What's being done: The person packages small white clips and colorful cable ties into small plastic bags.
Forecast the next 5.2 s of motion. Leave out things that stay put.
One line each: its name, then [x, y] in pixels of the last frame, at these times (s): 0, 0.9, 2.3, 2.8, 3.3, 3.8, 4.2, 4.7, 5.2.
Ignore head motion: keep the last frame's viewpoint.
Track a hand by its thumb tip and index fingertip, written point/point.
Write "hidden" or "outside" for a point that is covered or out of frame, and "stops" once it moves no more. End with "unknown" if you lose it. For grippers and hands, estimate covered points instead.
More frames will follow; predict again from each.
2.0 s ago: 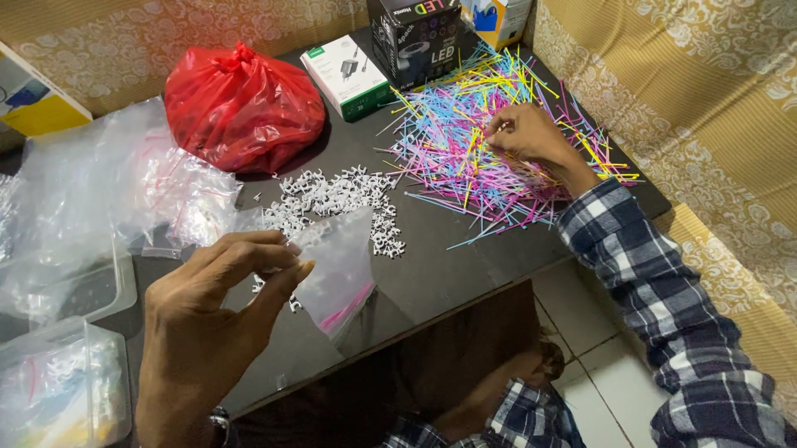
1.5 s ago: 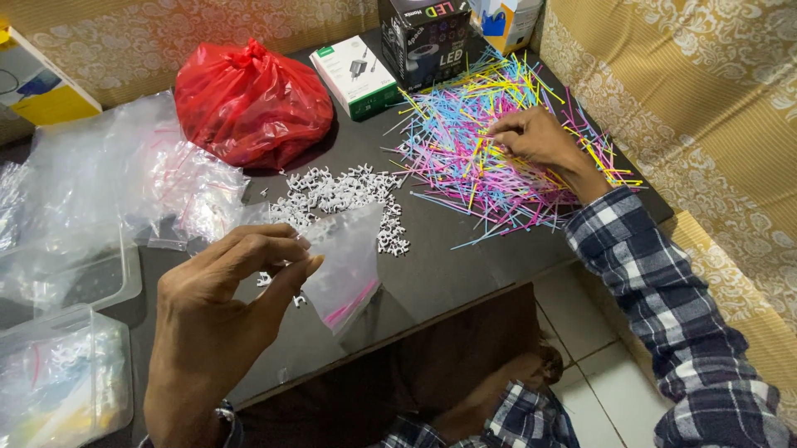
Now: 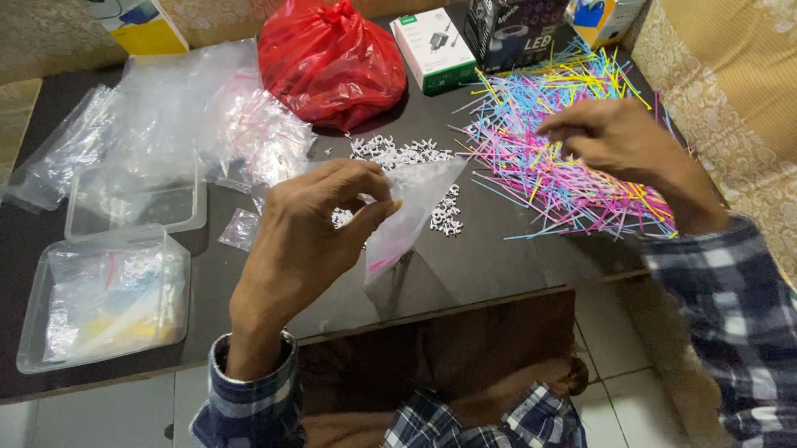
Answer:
small clear plastic bag: [406, 214] [424, 224] [458, 205] [454, 204] [447, 205] [451, 210] stops
pink cable tie: [548, 144] [442, 188] hidden hidden hidden hidden hidden hidden hidden
pink cable tie: hidden hidden hidden hidden hidden [587, 79] [577, 90] [578, 95] [575, 99]
left hand: [390, 205]/[382, 193] [417, 225]/[406, 213] [426, 201]/[422, 191] [419, 199]/[416, 191] [413, 199]/[407, 191] [415, 203]/[413, 190] [420, 198]/[417, 182] stops
right hand: [559, 139]/[542, 127] [524, 193]/[480, 168] [542, 110]/[539, 104] [580, 91]/[576, 82] [576, 88]/[576, 79] [590, 75]/[590, 69] [581, 88]/[580, 85] [582, 90]/[570, 93] [575, 96]/[566, 98]

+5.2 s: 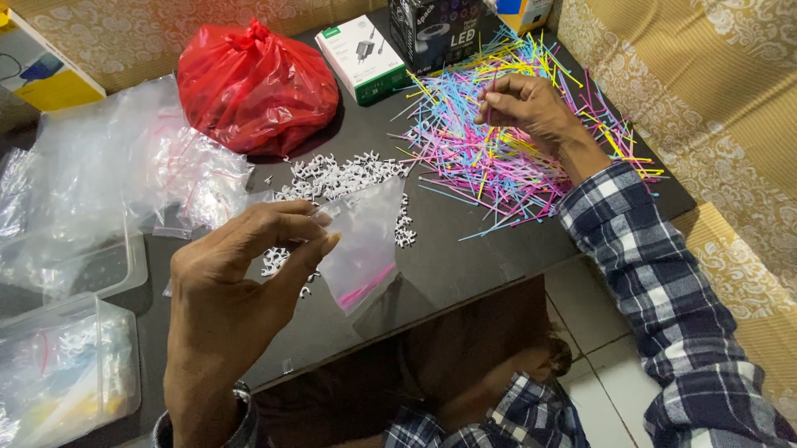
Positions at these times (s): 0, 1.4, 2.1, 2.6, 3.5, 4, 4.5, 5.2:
small clear plastic bag: [362, 244] [343, 241] [328, 275] [350, 256] [360, 231] [350, 241] [357, 232] [365, 229]
pink cable tie: [492, 97] [448, 90] [350, 212] [346, 208] hidden hidden hidden hidden
left hand: [328, 242]/[319, 228] [321, 234]/[308, 223] [328, 233]/[312, 224] [331, 221]/[326, 208] [326, 205]/[315, 192] [316, 230]/[307, 220] [322, 231]/[313, 218] [328, 230]/[317, 218]
right hand: [491, 94]/[484, 97] [466, 99]/[457, 90] [386, 193]/[362, 193] [377, 194]/[344, 190] [347, 128]/[343, 123] [443, 158]/[439, 153] [454, 168]/[453, 155] [473, 142]/[471, 133]

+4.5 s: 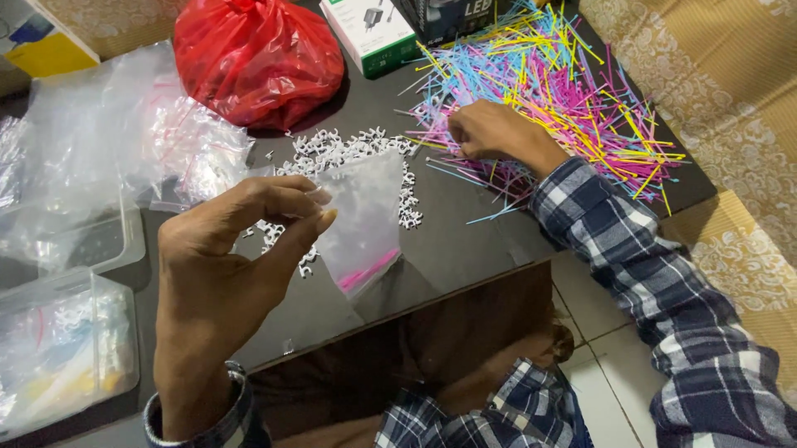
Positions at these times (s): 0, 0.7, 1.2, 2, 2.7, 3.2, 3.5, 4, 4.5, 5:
small clear plastic bag: [361, 221] [370, 218] [366, 217] [362, 221] [369, 226] [363, 232] [365, 226] [361, 227] [351, 223] [333, 217]
pink cable tie: hidden hidden hidden hidden hidden hidden hidden [464, 191] [445, 187] [460, 162]
left hand: [322, 219]/[313, 205] [329, 218]/[317, 205] [325, 221]/[310, 209] [326, 227]/[310, 214] [332, 231]/[319, 218] [325, 235]/[310, 225] [324, 231]/[310, 217] [318, 233]/[303, 223] [315, 218]/[303, 212] [300, 207]/[290, 202]
right hand: [462, 150]/[462, 136] [483, 123]/[482, 113] [460, 104]/[458, 99] [452, 82]/[450, 72] [467, 101]/[469, 91] [476, 98]/[477, 92] [476, 142]/[470, 136] [477, 168]/[463, 163] [465, 196]/[459, 181] [461, 168]/[464, 165]

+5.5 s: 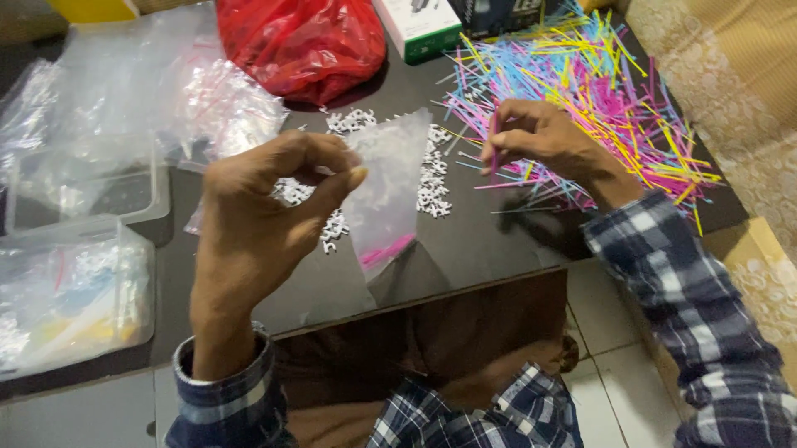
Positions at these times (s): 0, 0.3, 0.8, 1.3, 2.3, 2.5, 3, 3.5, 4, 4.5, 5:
small clear plastic bag: [385, 190] [384, 194] [388, 198] [385, 209] [397, 205] [399, 178] [368, 163] [371, 170] [353, 192] [339, 183] [323, 173]
pink cable tie: [494, 139] [438, 117] [396, 136] [414, 161] hidden hidden hidden hidden hidden hidden hidden
left hand: [359, 177]/[352, 167] [364, 174]/[360, 165] [378, 174]/[369, 162] [386, 180]/[375, 171] [385, 170]/[378, 158] [366, 150]/[353, 148] [332, 115]/[308, 72] [331, 129]/[342, 119] [311, 142]/[322, 132] [288, 162]/[309, 158] [284, 191]/[266, 172]
right hand: [496, 140]/[492, 141] [483, 116]/[467, 96] [425, 116]/[409, 96] [439, 146]/[422, 122] [423, 143]/[383, 109] [423, 155]/[377, 39] [394, 142]/[394, 137] [399, 126]/[388, 133] [386, 146]/[377, 158] [367, 151]/[359, 154] [353, 158]/[344, 109]

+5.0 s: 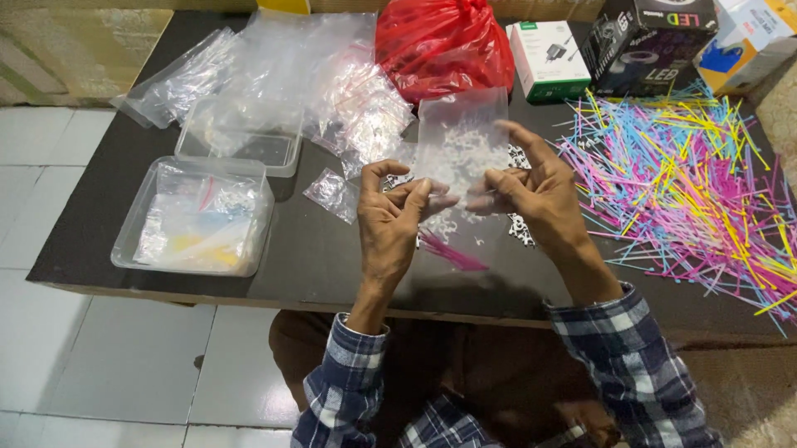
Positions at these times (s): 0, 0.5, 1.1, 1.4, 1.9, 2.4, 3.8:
small clear plastic bag: [460, 180] [445, 181] [435, 194] [435, 217] [420, 227] [390, 224] [195, 207]
left hand: [425, 186]/[412, 167] [415, 192]/[424, 179] [417, 197]/[417, 186] [405, 182]/[410, 189] [373, 180]/[376, 191] [331, 182]/[338, 196] [153, 212]/[154, 224]
right hand: [492, 175]/[493, 132] [499, 178]/[497, 134] [460, 196]/[455, 183] [455, 183]/[451, 180] [432, 178]/[422, 177] [400, 202]/[399, 215] [215, 203]/[219, 168]

